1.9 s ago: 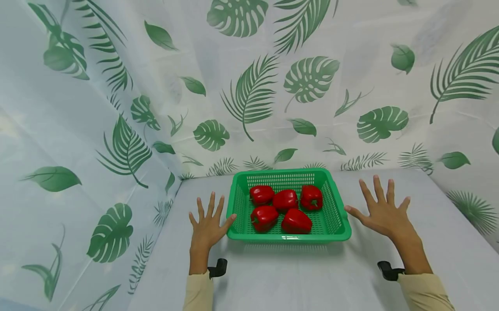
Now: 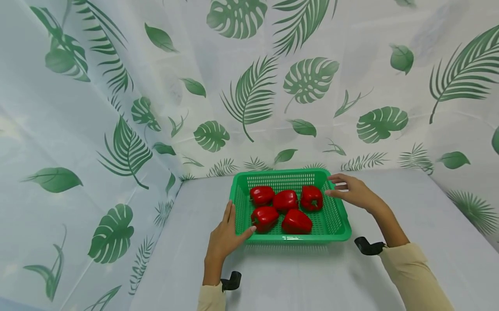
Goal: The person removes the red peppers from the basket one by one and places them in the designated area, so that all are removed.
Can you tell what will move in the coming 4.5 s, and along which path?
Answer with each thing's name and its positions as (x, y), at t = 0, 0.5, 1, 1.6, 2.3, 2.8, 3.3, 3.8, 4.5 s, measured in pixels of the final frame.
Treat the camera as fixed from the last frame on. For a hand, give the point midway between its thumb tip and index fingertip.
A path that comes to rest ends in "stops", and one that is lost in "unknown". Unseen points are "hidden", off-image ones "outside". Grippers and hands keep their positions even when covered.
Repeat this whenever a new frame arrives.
red bell pepper: (311, 198) (311, 198) (311, 198) (311, 199) (309, 198) (310, 198) (311, 196) (311, 193) (312, 185)
right hand: (334, 185) (321, 184) (317, 185) (315, 188) (313, 194) (312, 194) (313, 192) (313, 187) (316, 179)

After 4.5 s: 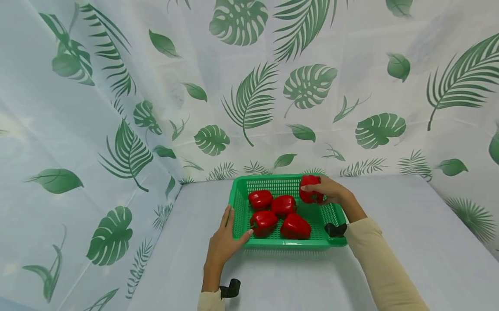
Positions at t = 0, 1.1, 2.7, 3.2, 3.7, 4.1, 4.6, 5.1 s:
red bell pepper: (311, 189) (328, 173) (372, 186) (365, 193) (359, 198) stops
right hand: (315, 183) (336, 170) (381, 179) (374, 188) (369, 194) stops

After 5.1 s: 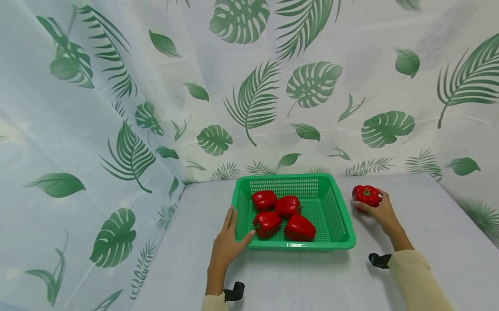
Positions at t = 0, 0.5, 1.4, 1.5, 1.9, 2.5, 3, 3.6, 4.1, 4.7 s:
right hand: (376, 195) (377, 197) (380, 200) (381, 200) (389, 198) (395, 178) (353, 178) (319, 207) (313, 214) (310, 216)

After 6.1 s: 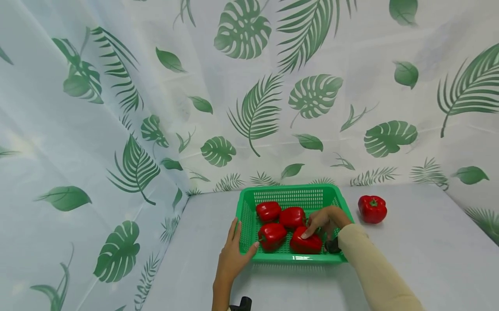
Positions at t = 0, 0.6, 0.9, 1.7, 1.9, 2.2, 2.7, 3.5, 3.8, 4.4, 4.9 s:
red bell pepper: (306, 241) (305, 242) (307, 242) (308, 240) (309, 239) (309, 236) (308, 228) (314, 203) (327, 190) (362, 179) (397, 185)
right hand: (313, 232) (313, 233) (314, 235) (314, 234) (315, 233) (315, 229) (313, 222) (322, 197) (335, 183) (371, 172) (408, 179)

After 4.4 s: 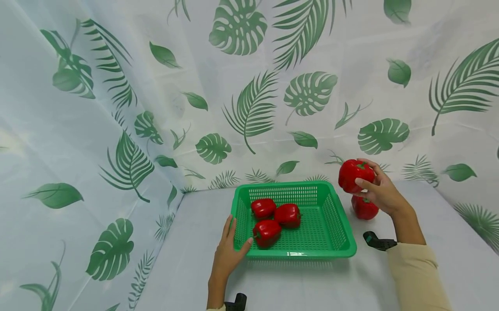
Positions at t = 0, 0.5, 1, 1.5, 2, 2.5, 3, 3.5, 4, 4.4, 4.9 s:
red bell pepper: (356, 176) (388, 182) (396, 195) (394, 207) (392, 208) stops
right hand: (364, 169) (400, 176) (407, 188) (406, 202) (404, 204) (403, 203) unknown

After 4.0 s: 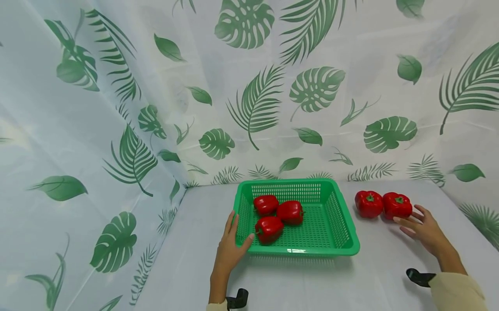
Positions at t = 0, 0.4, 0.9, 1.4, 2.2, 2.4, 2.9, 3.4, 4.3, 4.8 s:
right hand: (416, 209) (421, 210) (437, 202) (426, 177) (355, 166) (341, 171) (319, 181) (310, 194) (297, 208) (298, 209)

